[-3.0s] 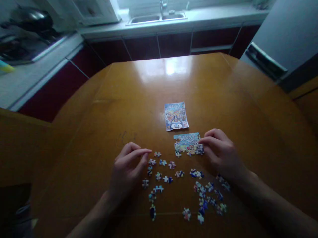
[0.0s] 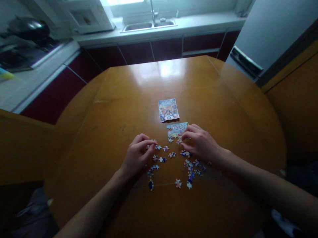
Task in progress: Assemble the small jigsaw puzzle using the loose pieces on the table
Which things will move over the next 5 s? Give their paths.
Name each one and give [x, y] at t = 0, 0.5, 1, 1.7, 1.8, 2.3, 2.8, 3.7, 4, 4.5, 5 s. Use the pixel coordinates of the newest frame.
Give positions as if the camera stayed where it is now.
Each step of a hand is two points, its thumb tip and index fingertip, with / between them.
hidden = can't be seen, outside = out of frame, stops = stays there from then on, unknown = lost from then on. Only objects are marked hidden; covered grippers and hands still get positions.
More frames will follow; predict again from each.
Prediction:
left hand: [154, 145]/[157, 145] [154, 147]/[158, 146] [169, 145]/[172, 142] [170, 145]/[176, 139] [170, 145]/[176, 139] [168, 143]/[173, 138] [168, 143]/[174, 138] [140, 129]/[143, 125] [151, 138]/[154, 136] [146, 136]/[150, 136] [146, 137]/[151, 136]
right hand: [183, 144]/[184, 144] [178, 140]/[180, 140] [179, 138]/[179, 139] [180, 141]/[177, 143] [180, 140]/[177, 142] [183, 137]/[179, 138] [184, 131]/[181, 132] [204, 114]/[201, 116] [195, 125]/[191, 126] [177, 153]/[174, 138] [178, 146]/[176, 133]

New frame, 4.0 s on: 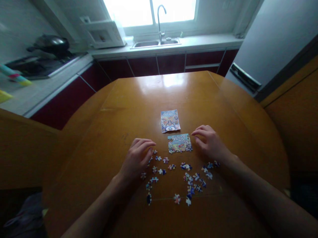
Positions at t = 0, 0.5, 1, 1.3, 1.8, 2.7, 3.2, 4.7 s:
puzzle reference picture sheet: [170, 121] [170, 121] [170, 121] [170, 121] [170, 121] [157, 129] stops
left hand: [152, 149]/[156, 146] [147, 147]/[151, 146] [148, 147]/[152, 147] [145, 144]/[149, 144] [144, 145]/[149, 144] [145, 146]/[150, 144] [149, 149]/[148, 150] [143, 149]/[144, 147]
right hand: [196, 137]/[192, 137] [177, 165]/[175, 149] [179, 157]/[177, 144] [199, 129]/[198, 127] [179, 133]/[177, 127] [180, 129]/[175, 127] [202, 133]/[197, 133] [206, 135]/[204, 136]

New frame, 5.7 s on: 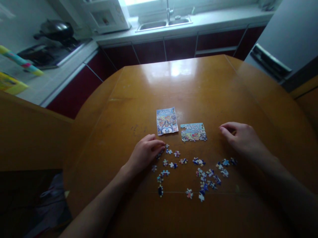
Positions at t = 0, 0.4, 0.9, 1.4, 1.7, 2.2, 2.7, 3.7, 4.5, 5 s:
pale multicolored jigsaw piece: [166, 145] [166, 145] [166, 145] [166, 145] [166, 145] [166, 145] [172, 149] [207, 141] stops
left hand: [164, 148]/[164, 147] [160, 145]/[166, 144] [163, 145]/[161, 145] [161, 144]/[162, 143] [160, 144]/[162, 144] [160, 144]/[161, 143] [170, 148]/[170, 149] [201, 148]/[207, 144] [198, 146]/[206, 143] [198, 146]/[205, 142]
right hand: [221, 129]/[219, 131] [221, 130]/[219, 131] [220, 130]/[218, 131] [220, 130]/[218, 131] [219, 130]/[218, 132] [220, 130]/[218, 131] [206, 145]/[202, 143] [208, 141]/[207, 143] [210, 146]/[205, 148] [210, 145]/[207, 149]

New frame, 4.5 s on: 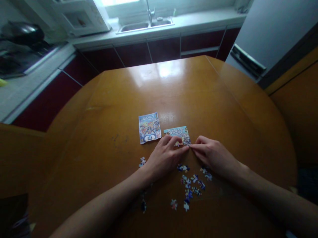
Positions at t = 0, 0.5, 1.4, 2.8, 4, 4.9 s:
left hand: [182, 152]/[190, 148] [182, 152]/[189, 147] [141, 151]/[145, 148] [133, 153]/[139, 151] [132, 153]/[137, 151] [129, 151]/[135, 151]
right hand: [193, 151]/[190, 153] [194, 150]/[191, 154] [204, 134]/[200, 135] [197, 148]/[191, 150] [200, 139]/[196, 142] [210, 126]/[204, 127]

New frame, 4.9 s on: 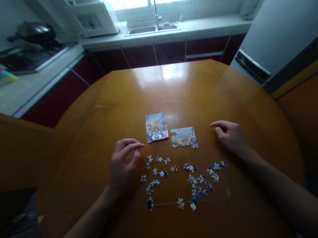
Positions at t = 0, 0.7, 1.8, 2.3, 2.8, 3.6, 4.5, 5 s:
left hand: [139, 148]/[144, 148] [138, 148]/[144, 148] [143, 149]/[148, 145] [149, 158]/[147, 161] [146, 156]/[146, 157] [142, 180]/[143, 177] [149, 165]/[147, 165] [149, 154]/[148, 155]
right hand: [217, 128]/[211, 128] [218, 127]/[212, 127] [218, 127]/[212, 126] [218, 127]/[213, 126] [219, 127]/[213, 126] [220, 128]/[214, 126] [222, 129]/[216, 127] [227, 182]/[223, 183]

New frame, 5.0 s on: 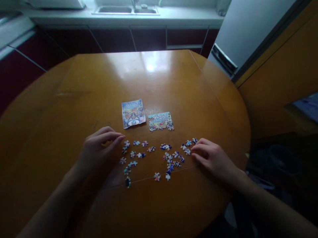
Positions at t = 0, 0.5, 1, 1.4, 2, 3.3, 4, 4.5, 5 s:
left hand: [123, 139]/[122, 140] [121, 137]/[122, 139] [123, 138]/[123, 140] [124, 139]/[125, 141] [125, 140]/[125, 141] [126, 142]/[127, 143] [128, 140]/[127, 143] [141, 147]/[144, 143] [144, 147]/[146, 143]
right hand: [194, 154]/[192, 156] [191, 154]/[190, 156] [187, 166]/[183, 166] [180, 165]/[176, 166] [172, 160]/[173, 164] [165, 162]/[164, 163] [201, 142]/[200, 142] [197, 141]/[196, 142] [198, 140]/[196, 140]

